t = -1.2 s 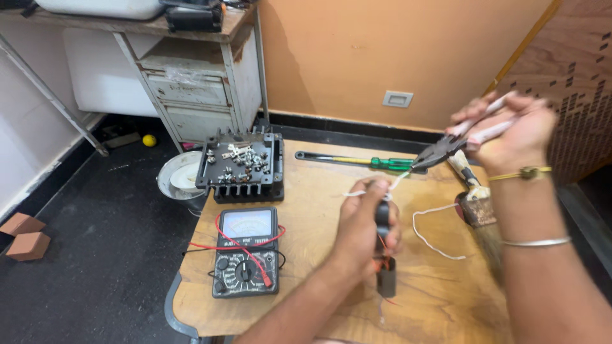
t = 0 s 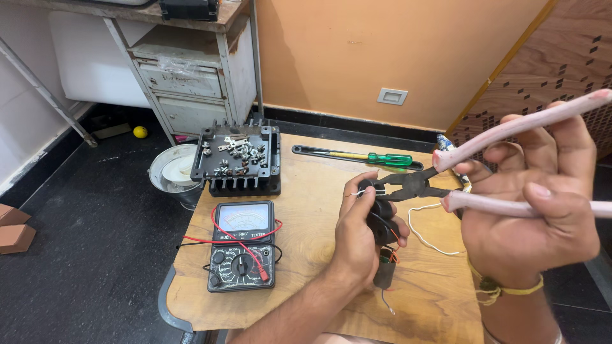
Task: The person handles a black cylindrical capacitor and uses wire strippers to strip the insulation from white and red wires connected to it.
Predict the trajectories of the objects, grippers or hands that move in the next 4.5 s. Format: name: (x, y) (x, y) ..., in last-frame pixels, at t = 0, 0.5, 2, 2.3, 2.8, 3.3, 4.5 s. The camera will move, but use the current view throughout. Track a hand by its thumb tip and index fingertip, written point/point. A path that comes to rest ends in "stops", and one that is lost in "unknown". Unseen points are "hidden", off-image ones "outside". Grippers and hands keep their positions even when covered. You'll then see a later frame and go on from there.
pliers with pink handles: (445, 182) (435, 191) (436, 178) (434, 181) (429, 196) (427, 184) (493, 224)
left hand: (364, 190)/(376, 175) (364, 189)/(373, 178) (357, 182)/(370, 180) (354, 178)/(367, 176) (358, 178)/(369, 176) (367, 187)/(379, 190) (355, 180)/(383, 185)
right hand: (534, 192)/(551, 124) (489, 215)/(580, 133) (499, 198)/(498, 120) (495, 202)/(502, 121) (475, 221)/(485, 176) (468, 176)/(477, 138) (470, 200)/(468, 189)

